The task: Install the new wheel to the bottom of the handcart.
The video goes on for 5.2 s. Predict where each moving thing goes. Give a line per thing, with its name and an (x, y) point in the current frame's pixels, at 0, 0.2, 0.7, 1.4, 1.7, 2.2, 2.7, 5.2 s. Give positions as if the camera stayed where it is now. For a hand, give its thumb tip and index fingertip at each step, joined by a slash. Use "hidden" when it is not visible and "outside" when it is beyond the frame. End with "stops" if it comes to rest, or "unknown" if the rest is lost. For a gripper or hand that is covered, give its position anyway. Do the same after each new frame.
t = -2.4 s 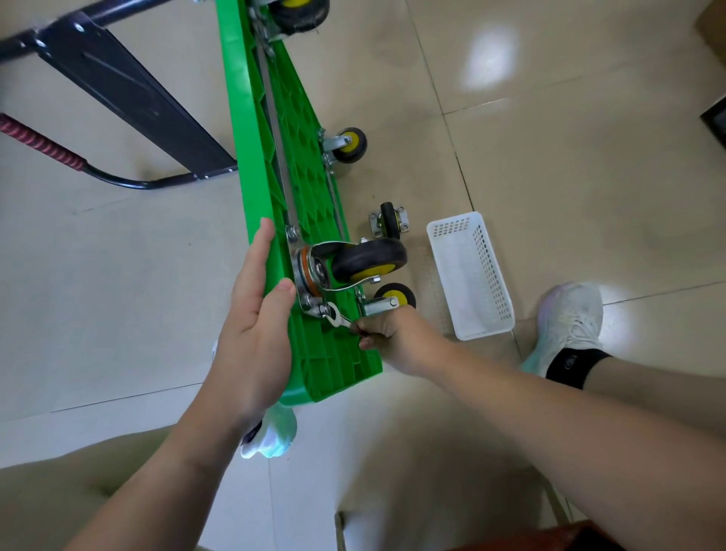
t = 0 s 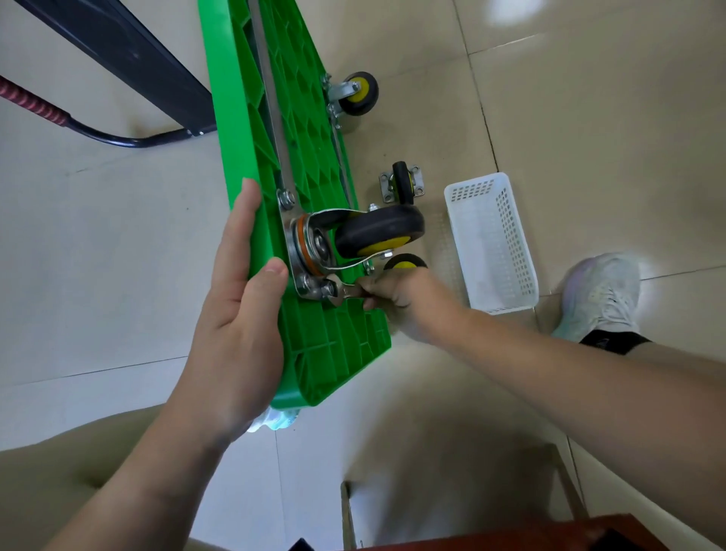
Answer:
silver open-end wrench: (365, 292) (366, 312) (364, 357) (379, 299) (370, 289) (359, 279) (364, 312) (361, 309)
right hand: (375, 295)/(358, 296) (368, 330)/(360, 314) (346, 359)/(345, 366) (377, 314)/(370, 292) (371, 298)/(360, 282) (354, 277)/(344, 264) (361, 330)/(354, 310) (357, 320)/(349, 303)

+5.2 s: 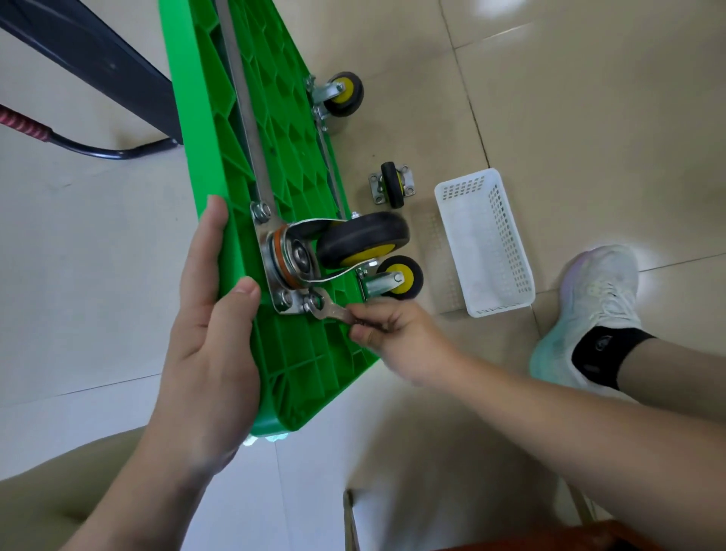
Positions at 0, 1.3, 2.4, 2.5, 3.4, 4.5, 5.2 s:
silver open-end wrench: (352, 317) (359, 292) (343, 302) (345, 301) (349, 327) (354, 336) (440, 268)
right hand: (348, 330)/(339, 311) (365, 282)/(356, 277) (346, 301)/(332, 291) (347, 305)/(336, 293) (351, 340)/(352, 328) (352, 358)/(354, 354) (441, 311)/(457, 319)

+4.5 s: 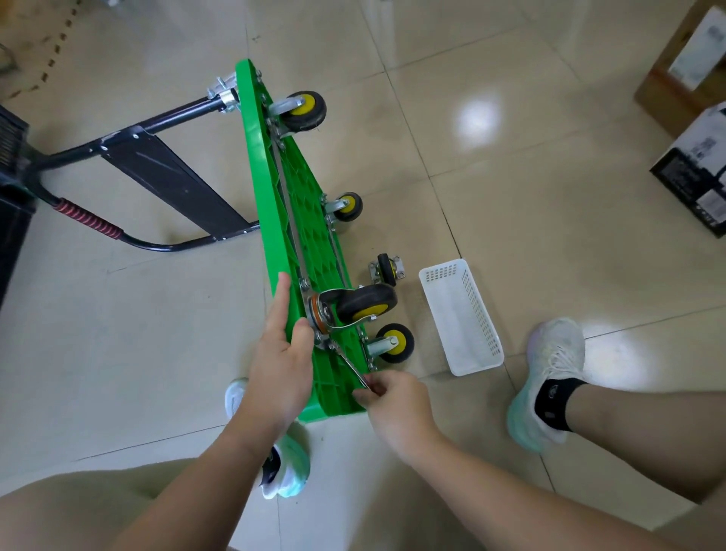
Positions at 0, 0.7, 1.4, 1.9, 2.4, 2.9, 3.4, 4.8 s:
silver open-end wrench: (357, 373) (408, 314) (360, 268) (349, 271) (354, 271) (343, 255) (349, 241) (302, 241)
left hand: (299, 318)/(283, 267) (299, 318)/(281, 270) (273, 254)/(258, 216) (271, 257)/(261, 214) (271, 260)/(262, 214) (271, 260)/(261, 215) (273, 255)/(261, 212) (272, 254)/(256, 205)
right hand: (356, 388)/(357, 387) (409, 340)/(419, 345) (365, 276)/(365, 273) (357, 278)/(355, 272) (364, 272)/(361, 272) (354, 265)/(339, 246) (358, 241)/(322, 246) (282, 245)/(289, 250)

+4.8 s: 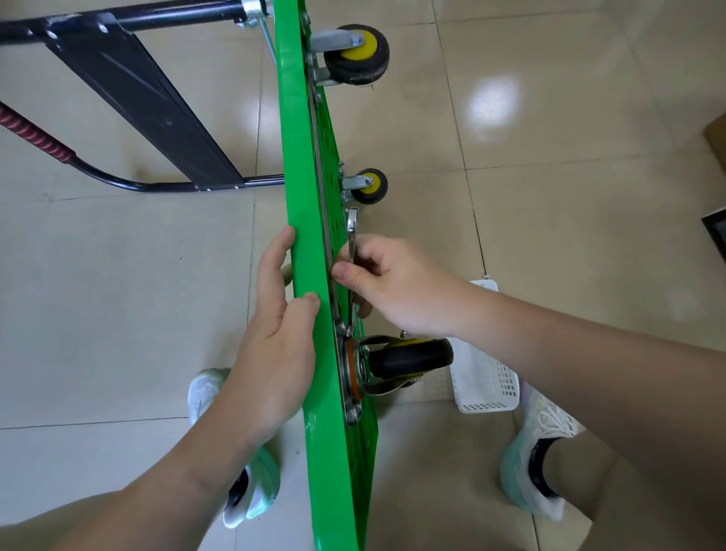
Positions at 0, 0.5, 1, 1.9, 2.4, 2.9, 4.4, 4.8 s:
silver open-end wrench: (353, 267) (340, 261) (354, 285) (365, 281) (351, 261) (360, 271) (353, 272) (361, 285)
right hand: (322, 267)/(330, 276) (323, 241)/(336, 250) (338, 262)/(345, 274) (350, 295)/(354, 273) (337, 250)/(343, 242) (349, 244)/(357, 251) (341, 254)/(350, 255) (350, 266)/(356, 272)

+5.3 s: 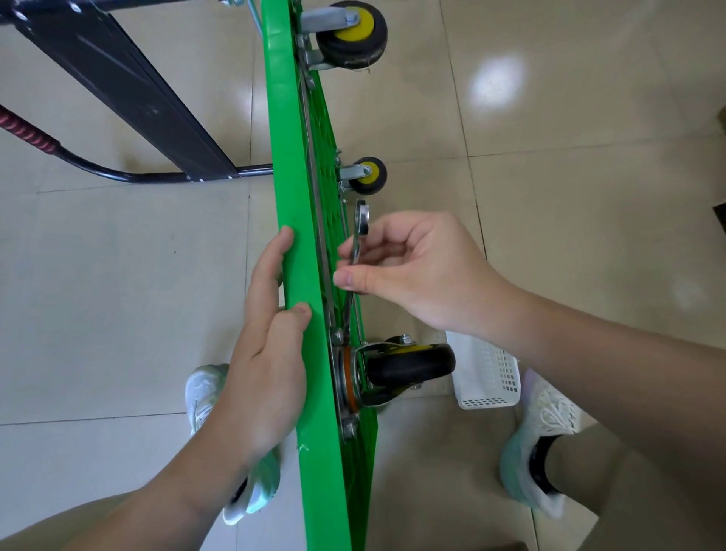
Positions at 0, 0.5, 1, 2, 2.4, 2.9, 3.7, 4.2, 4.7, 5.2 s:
silver open-end wrench: (354, 267) (349, 260) (355, 292) (341, 278) (347, 282) (361, 220) (344, 259) (358, 275) (361, 276) (346, 271)
right hand: (340, 281)/(346, 258) (335, 262)/(343, 249) (344, 277)/(347, 281) (329, 299)/(337, 273) (333, 271)/(343, 269) (354, 220)/(356, 214) (332, 267)/(335, 250) (347, 264)/(350, 265) (348, 303)/(350, 273) (330, 295)/(338, 266)

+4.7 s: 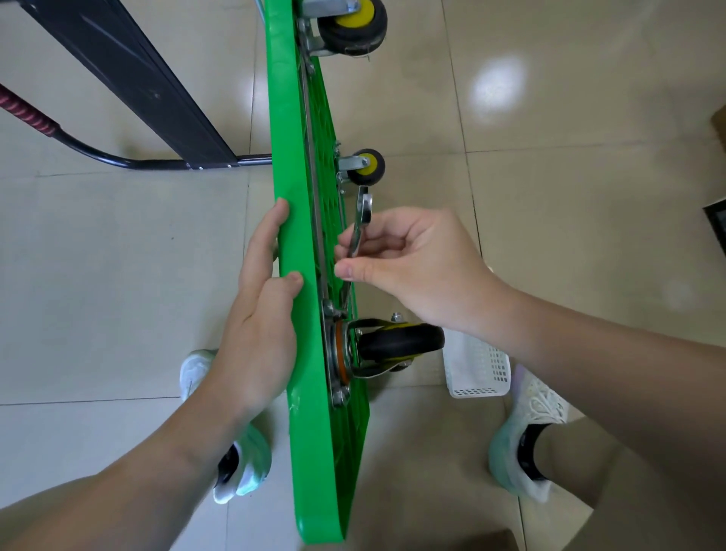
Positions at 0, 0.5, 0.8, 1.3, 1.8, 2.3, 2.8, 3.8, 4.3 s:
silver open-end wrench: (354, 248) (340, 245) (339, 244) (353, 262) (348, 243) (335, 246) (339, 236) (338, 254) (354, 275)
right hand: (340, 274)/(343, 244) (323, 267)/(332, 239) (325, 255)/(333, 241) (345, 251)/(348, 255) (334, 272)/(337, 240) (326, 273)/(330, 243) (327, 254)/(331, 229) (326, 256)/(333, 244) (342, 267)/(342, 261)

